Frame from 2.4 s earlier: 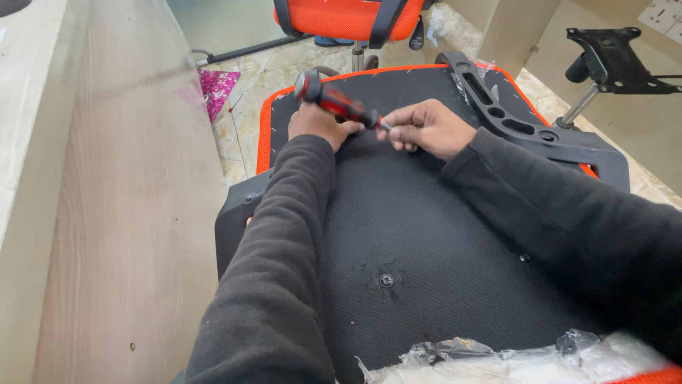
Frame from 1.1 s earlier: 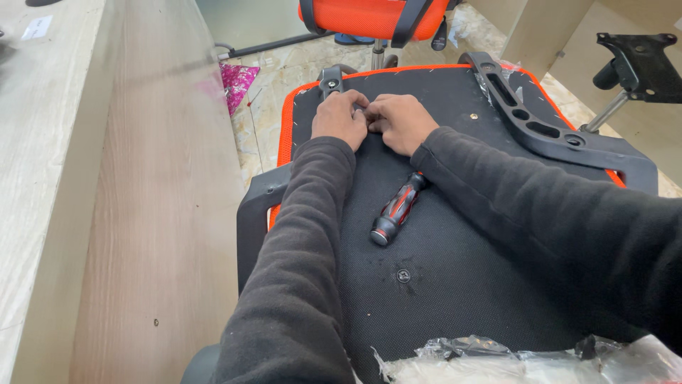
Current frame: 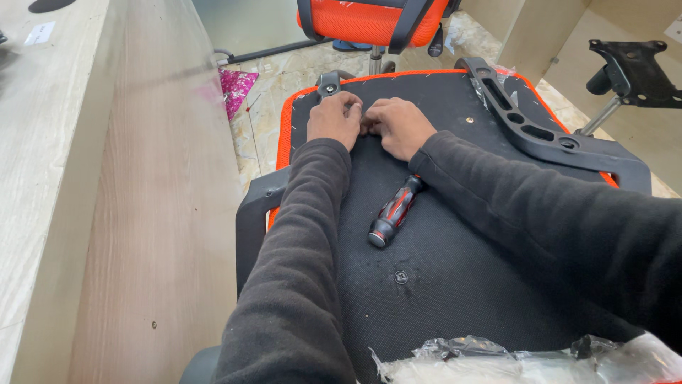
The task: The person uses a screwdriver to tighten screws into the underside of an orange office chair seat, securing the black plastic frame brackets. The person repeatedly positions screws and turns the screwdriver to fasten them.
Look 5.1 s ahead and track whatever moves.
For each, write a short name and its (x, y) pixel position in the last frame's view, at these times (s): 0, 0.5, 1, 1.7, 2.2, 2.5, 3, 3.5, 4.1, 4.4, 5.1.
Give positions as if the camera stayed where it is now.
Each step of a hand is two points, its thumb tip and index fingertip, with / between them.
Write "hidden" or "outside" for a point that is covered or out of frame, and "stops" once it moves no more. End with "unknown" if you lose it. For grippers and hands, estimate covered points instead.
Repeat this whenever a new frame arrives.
left hand: (357, 106)/(358, 104) (356, 105)/(357, 102) (357, 105)/(357, 103) (355, 105)/(357, 102) (354, 106)/(354, 103) (351, 105)/(353, 104) (350, 108)/(352, 106) (350, 107)/(352, 107) (349, 107)/(351, 106) (344, 97)/(348, 103) (344, 102)/(347, 108)

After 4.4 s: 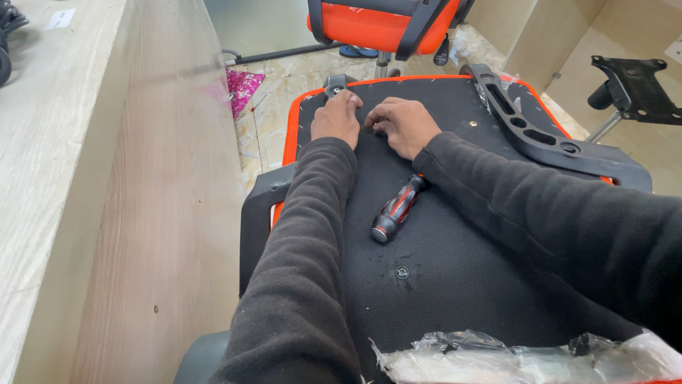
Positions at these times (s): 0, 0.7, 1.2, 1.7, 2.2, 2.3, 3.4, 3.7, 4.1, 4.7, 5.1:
left hand: (354, 97)/(357, 104) (354, 102)/(356, 108) (359, 110)/(358, 109) (360, 134)/(362, 126) (376, 130)/(367, 123) (377, 129)/(366, 124) (356, 113)/(362, 108) (353, 114)/(358, 108) stops
right hand: (377, 128)/(370, 123) (374, 132)/(368, 121) (372, 130)/(374, 120) (374, 129)/(376, 119) (375, 123)/(369, 110) (374, 123)/(371, 113) (369, 132)/(377, 122) (377, 129)/(366, 106) (383, 126)/(365, 108) (372, 132)/(370, 114) (377, 128)/(369, 108)

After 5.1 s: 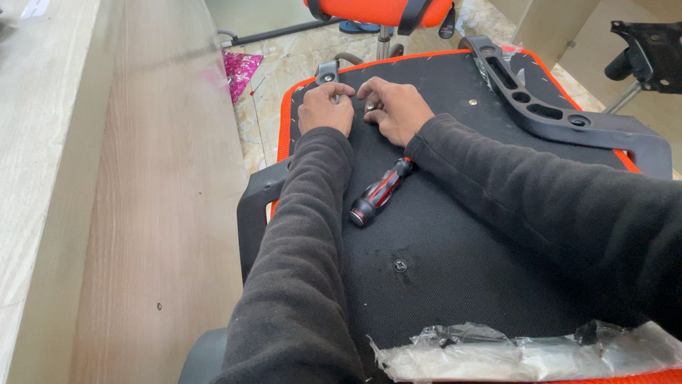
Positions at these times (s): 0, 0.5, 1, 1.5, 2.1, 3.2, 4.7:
long silver bolt: (370, 108) (370, 108) (371, 108) (372, 109) (370, 108) (375, 145) (375, 145)
left hand: (343, 98)/(350, 92) (343, 98)/(350, 93) (344, 97)/(350, 92) (343, 99)/(350, 93) (343, 97)/(350, 93) (347, 81)/(343, 66) (331, 83)/(339, 79)
right hand: (371, 115)/(362, 94) (373, 115)/(366, 93) (366, 118)/(367, 94) (371, 117)/(363, 88) (367, 117)/(370, 94) (374, 148)/(365, 141) (372, 98)/(369, 94)

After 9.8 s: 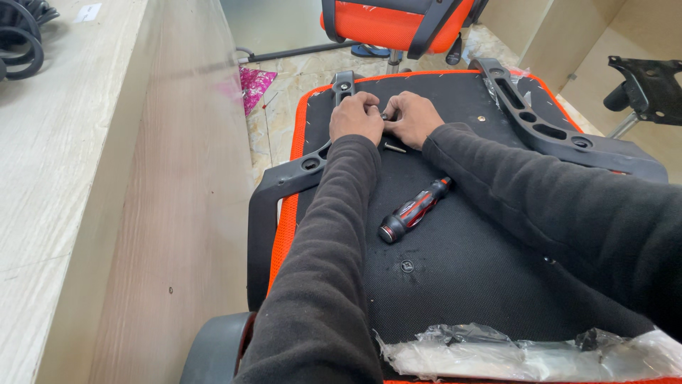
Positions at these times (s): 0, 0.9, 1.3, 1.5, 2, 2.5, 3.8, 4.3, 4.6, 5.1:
red and black screwdriver: (427, 197) (427, 197) (429, 192) (429, 194) (435, 43) (407, 29) (395, 32) (397, 32) (390, 34) (372, 36)
left hand: (372, 107)/(375, 101) (379, 110)/(386, 107) (416, 135)/(408, 120) (420, 141)/(411, 122) (388, 138)/(394, 97) (387, 120)/(383, 105) (391, 114)/(376, 93) (390, 111)/(376, 92) (392, 109)/(379, 93) (387, 103)/(382, 95)
right hand: (383, 126)/(391, 121) (395, 138)/(392, 120) (467, 199)/(450, 180) (474, 178)/(454, 176) (437, 89)/(430, 85) (394, 72)/(393, 73) (388, 72)/(382, 70) (386, 70)/(381, 68) (382, 76)/(378, 73) (378, 76)/(371, 75)

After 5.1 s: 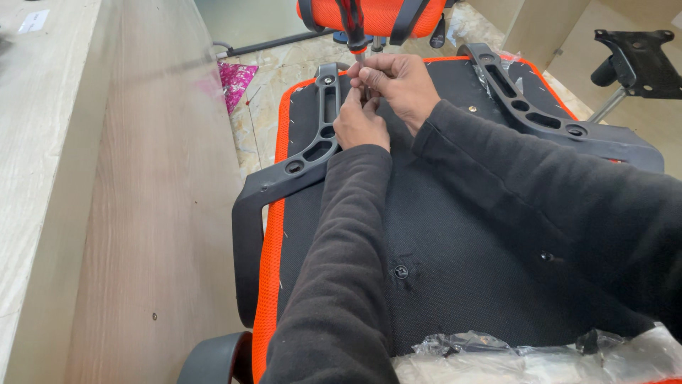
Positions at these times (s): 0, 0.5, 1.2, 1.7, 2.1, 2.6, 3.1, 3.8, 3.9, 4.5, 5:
red and black screwdriver: (355, 30) (370, 25) (341, 31) (358, 29) (356, 30) (344, 31) (356, 29) (371, 24) (370, 23) (360, 28) (366, 28)

